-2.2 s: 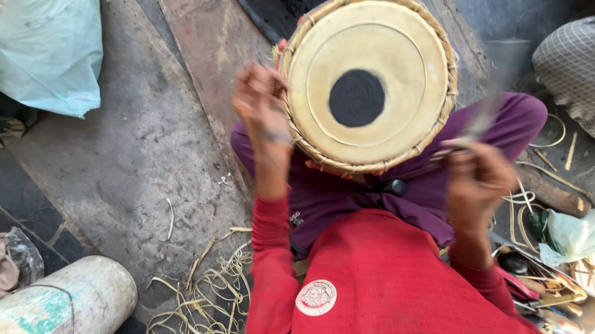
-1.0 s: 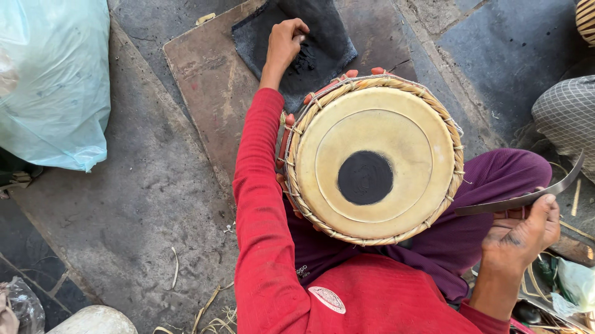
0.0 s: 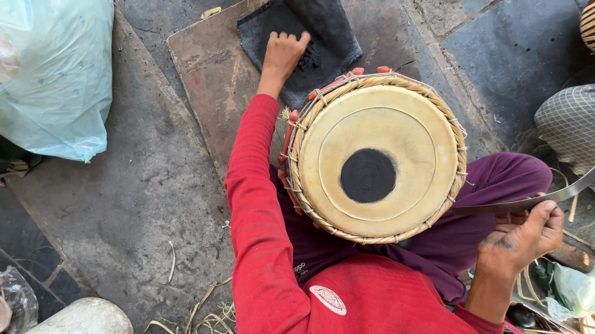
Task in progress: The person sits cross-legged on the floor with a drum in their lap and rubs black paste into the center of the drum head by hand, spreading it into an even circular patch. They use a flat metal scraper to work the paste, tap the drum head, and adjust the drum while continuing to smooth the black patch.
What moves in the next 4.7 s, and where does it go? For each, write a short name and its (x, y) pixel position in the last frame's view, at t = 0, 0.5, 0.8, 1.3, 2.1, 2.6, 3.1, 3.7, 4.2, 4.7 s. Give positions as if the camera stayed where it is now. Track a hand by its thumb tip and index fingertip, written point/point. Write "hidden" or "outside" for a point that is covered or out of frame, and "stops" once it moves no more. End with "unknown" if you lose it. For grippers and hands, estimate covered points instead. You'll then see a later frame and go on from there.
flat metal scraper strip: (535, 200) (474, 162) (381, 226) (387, 160) (376, 194) (373, 179) (379, 147) (418, 169) (453, 182) (468, 190)
left hand: (298, 41)/(309, 27) (278, 50)/(268, 36) (355, 206)/(358, 195) (323, 162)/(327, 154) (323, 215)/(330, 198) (324, 213)/(334, 189) (316, 160)/(333, 139) (366, 215)/(361, 203) (405, 236)/(401, 227) (413, 249)/(408, 238)
right hand: (554, 208)/(535, 215) (491, 197)/(483, 195) (427, 220)/(422, 210) (432, 171)/(435, 169) (422, 187)/(408, 177) (416, 174)/(405, 169) (430, 171)/(421, 162) (439, 206)/(425, 193) (432, 203)/(408, 191) (486, 172)/(462, 157)

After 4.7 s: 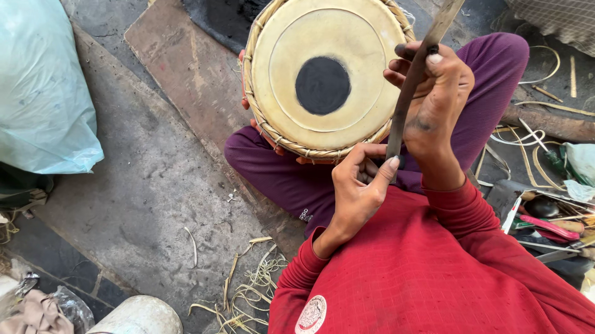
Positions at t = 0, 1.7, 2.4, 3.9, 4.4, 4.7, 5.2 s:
flat metal scraper strip: (416, 70) (239, 110) (206, 74) (210, 83) stops
left hand: (394, 159)/(388, 151) (255, 143)/(251, 144) (221, 85)/(203, 84) (276, 11)/(274, 17) (266, 13)/(266, 14) (267, 18)/(265, 12) (265, 14)/(264, 19)

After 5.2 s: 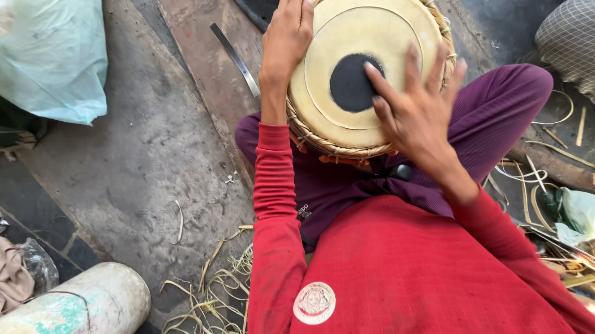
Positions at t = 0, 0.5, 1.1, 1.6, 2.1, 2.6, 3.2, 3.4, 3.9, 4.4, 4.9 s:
right hand: (366, 105)/(361, 76) (373, 104)/(366, 73) (363, 109)/(353, 82) (366, 115)/(358, 86) (373, 122)/(366, 93) (373, 123)/(365, 93) (374, 118)/(369, 89) (371, 118)/(365, 91) (374, 119)/(366, 91) (369, 113)/(359, 83) (368, 124)/(364, 90)

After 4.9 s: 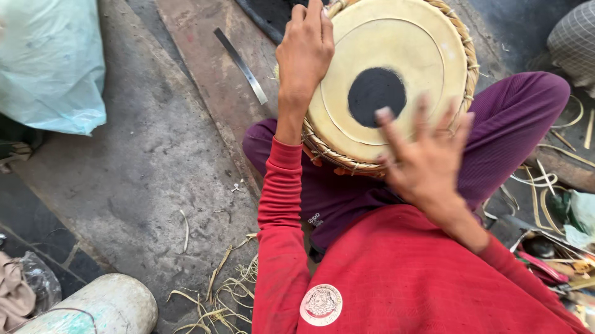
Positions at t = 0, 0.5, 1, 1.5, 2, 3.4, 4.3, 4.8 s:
laced hand drum with black center patch: (387, 82) (387, 81) (388, 83) (379, 80) (333, 72) (391, 97) (375, 80) (348, 74)
dark cloth holding black paste: (266, 15) (266, 15) (266, 15) (266, 15) (266, 15) (285, 4) (290, 13) (294, 22)
left hand: (324, 16)/(319, 11) (326, 19)/(320, 16) (325, 23)/(317, 19) (365, 49)/(344, 8) (360, 61)/(353, 8) (354, 137)/(305, 108) (461, 123)/(460, 49) (437, 111)/(443, 56)
right hand: (380, 133)/(377, 99) (383, 134)/(383, 100) (374, 132)/(368, 101) (402, 113)/(411, 78) (438, 87)/(440, 57) outside (462, 97)/(471, 67) (444, 71)/(448, 37)

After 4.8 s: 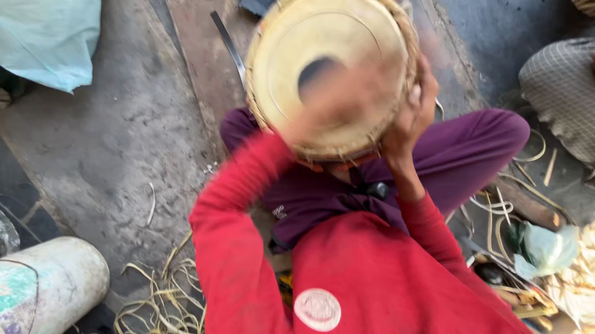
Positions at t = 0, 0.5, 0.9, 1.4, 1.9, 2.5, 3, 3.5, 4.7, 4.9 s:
laced hand drum with black center patch: (331, 74) (307, 59) (292, 64) (318, 69) (347, 73) (410, 77) (396, 85) (356, 92) stops
smooth black polishing stone: (376, 190) (376, 190) (376, 190) (376, 190) (376, 190) (376, 190) (376, 190) (376, 190) (377, 198) (436, 193)
right hand: (418, 86)/(425, 55) (377, 47)/(381, 16) (380, 72)/(376, 32) (400, 66)/(396, 43) (444, 82)/(436, 63) (405, 79)/(404, 70) (390, 85)/(385, 58) (483, 100)/(491, 93) (382, 201)/(384, 185) (431, 193)/(428, 168)

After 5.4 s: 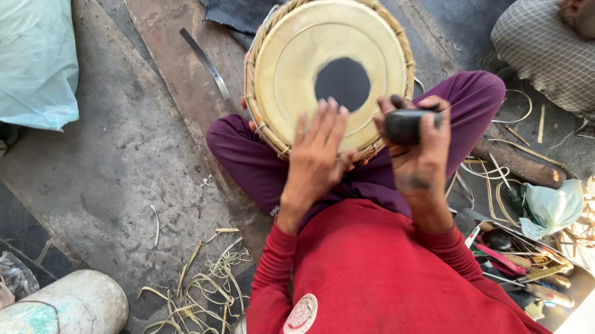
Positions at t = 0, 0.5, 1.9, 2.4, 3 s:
laced hand drum with black center patch: (329, 78) (329, 78) (333, 77) (351, 52) (350, 64)
smooth black polishing stone: (410, 126) (371, 167) hidden hidden hidden
left hand: (358, 150)/(340, 107) (371, 189)/(362, 152) (312, 117)/(296, 93) (350, 110)/(341, 82) (348, 116)/(338, 78)
right hand: (437, 126)/(434, 115) (388, 153)/(376, 134) (368, 50)/(363, 26) (371, 61)/(366, 43) (380, 48)/(377, 36)

